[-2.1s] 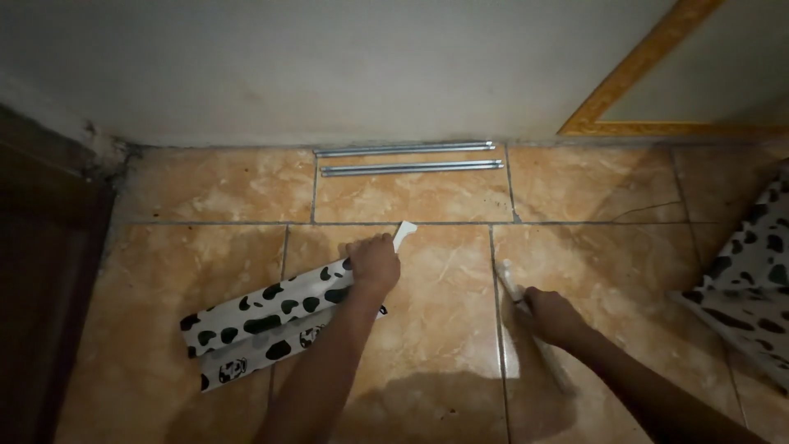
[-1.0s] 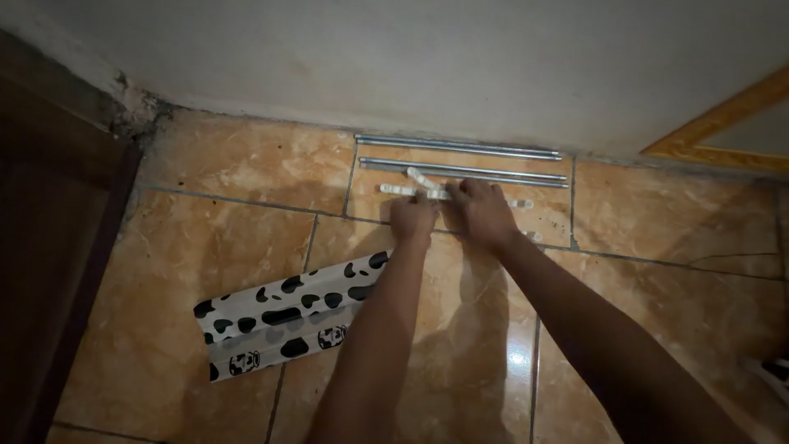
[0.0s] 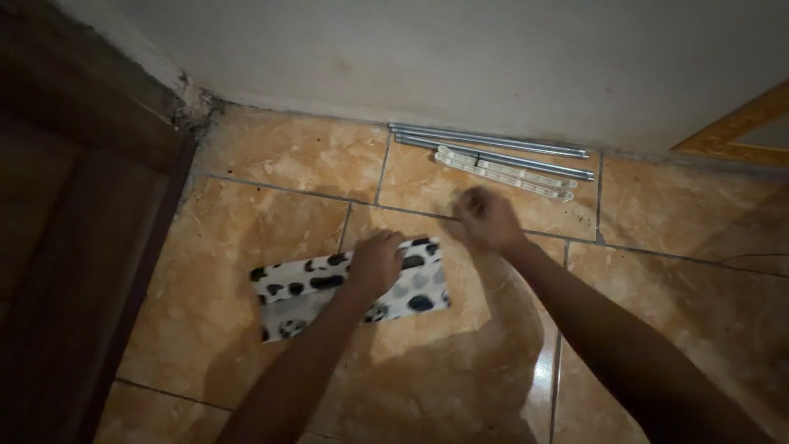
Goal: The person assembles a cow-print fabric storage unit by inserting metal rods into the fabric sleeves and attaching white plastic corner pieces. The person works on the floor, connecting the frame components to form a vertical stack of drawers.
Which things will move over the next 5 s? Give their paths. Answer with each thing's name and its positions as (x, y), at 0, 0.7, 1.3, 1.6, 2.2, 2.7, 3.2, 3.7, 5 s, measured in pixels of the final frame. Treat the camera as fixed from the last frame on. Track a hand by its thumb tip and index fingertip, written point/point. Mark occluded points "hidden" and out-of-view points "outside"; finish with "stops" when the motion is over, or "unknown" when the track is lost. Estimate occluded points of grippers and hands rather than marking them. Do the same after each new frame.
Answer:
cow-print fabric panel: (345, 289) (406, 181) stops
left hand: (404, 251)/(401, 242) (514, 196)/(508, 165) unknown
right hand: (455, 213)/(459, 197) (593, 185)/(625, 153) unknown

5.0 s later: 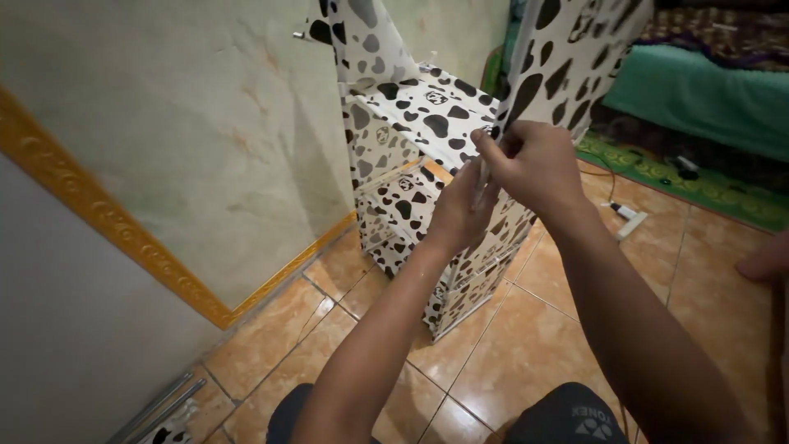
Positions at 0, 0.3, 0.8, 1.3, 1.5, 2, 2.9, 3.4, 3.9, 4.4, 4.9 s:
cow-print fabric panel: (573, 74) (551, 79) (518, 66) (506, 75) (506, 68) (529, 37) outside outside outside (236, 247) (154, 435)
left hand: (497, 176)/(491, 162) (479, 176)/(479, 159) (435, 160)/(434, 162) (427, 165)/(431, 166) (431, 167)/(439, 170) (439, 166)/(440, 158) outside unknown
right hand: (478, 139)/(503, 157) (466, 126)/(480, 146) (422, 118)/(440, 142) (415, 124)/(439, 151) (420, 108)/(448, 116) (455, 148)/(472, 154) outside outside outside (226, 197)/(225, 191) (175, 400)/(184, 373)

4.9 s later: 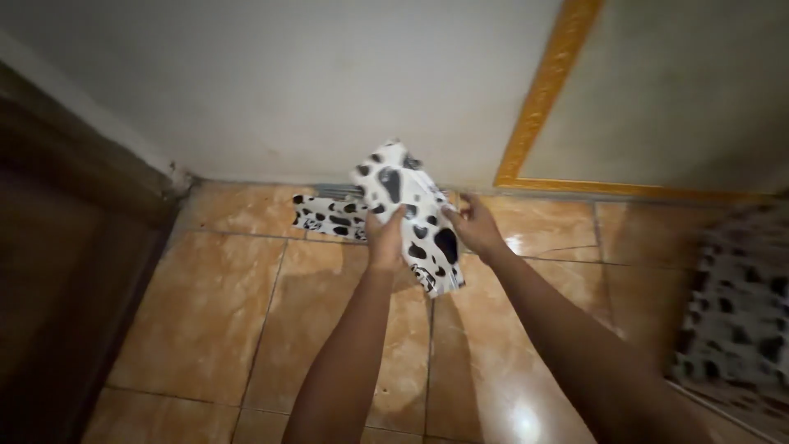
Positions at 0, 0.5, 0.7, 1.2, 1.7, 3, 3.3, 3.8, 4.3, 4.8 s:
cow-print fabric panel: (411, 216) (353, 234) (364, 242) (352, 272) stops
cow-print fabric storage rack: (740, 314) (740, 314) (740, 314) (740, 314) (740, 314) outside outside outside outside outside
left hand: (405, 207)/(393, 195) (344, 243)/(337, 236) (352, 243)/(332, 245) (447, 193)/(448, 186) outside unknown
right hand: (445, 209)/(462, 195) (394, 242)/(402, 230) (402, 243)/(417, 218) (492, 193)/(504, 172) unknown

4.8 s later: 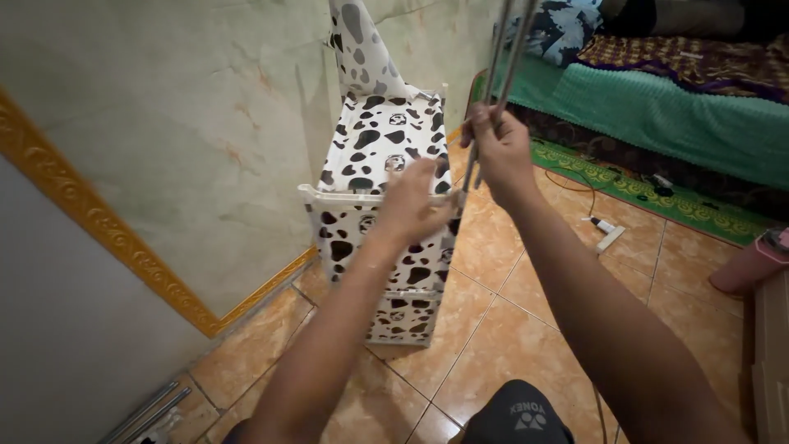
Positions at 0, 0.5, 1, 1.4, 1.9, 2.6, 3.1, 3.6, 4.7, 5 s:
metal rod: (505, 89) (514, 58) (509, 65) (504, 68) (577, 50) (346, 248) (112, 368) outside outside outside
metal rod: (488, 89) (485, 62) (477, 59) (485, 65) (573, 51) (296, 282) (39, 414) outside outside outside
left hand: (458, 192)/(440, 165) (467, 195)/(456, 195) (468, 199)/(456, 197) (469, 197)/(458, 201) (471, 197)/(460, 203) (327, 207)/(336, 209) (20, 374)/(7, 369) outside outside outside
right hand: (477, 108)/(466, 131) (465, 100)/(466, 144) (465, 90)/(464, 138) (469, 91)/(464, 140) outside/(562, 29) (348, 264)/(382, 278) (234, 325)/(242, 338) (132, 400)/(127, 400) (153, 410)/(156, 402) (143, 414)/(146, 402)

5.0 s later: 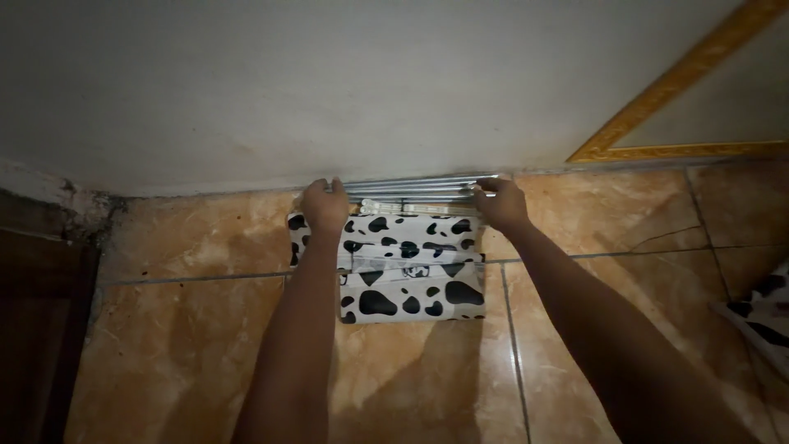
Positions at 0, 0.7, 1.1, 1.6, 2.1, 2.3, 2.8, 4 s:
cow-print fabric storage rack: (762, 314) (762, 314) (762, 314) outside outside outside outside outside
left hand: (337, 178)/(327, 183) (725, 73)/(671, 101) unknown
right hand: (477, 191)/(481, 181) outside unknown

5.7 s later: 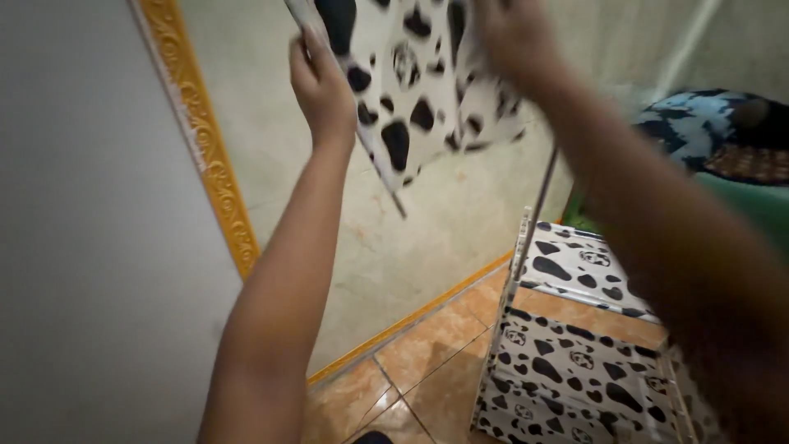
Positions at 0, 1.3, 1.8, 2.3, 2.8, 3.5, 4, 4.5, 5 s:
cow-print fabric panel: (419, 80) (38, 428) outside outside outside outside outside hidden hidden
cow-print fabric storage rack: (586, 345) (586, 345) (586, 345) (586, 345) (586, 345) (586, 345) (586, 345) (593, 341) (597, 329)
metal rod: (351, 117) (251, 397) outside outside outside outside hidden hidden hidden
left hand: (316, 42)/(328, 43) outside outside outside outside outside (343, 319)/(350, 314) (504, 273)/(502, 266) (519, 272)/(511, 264)

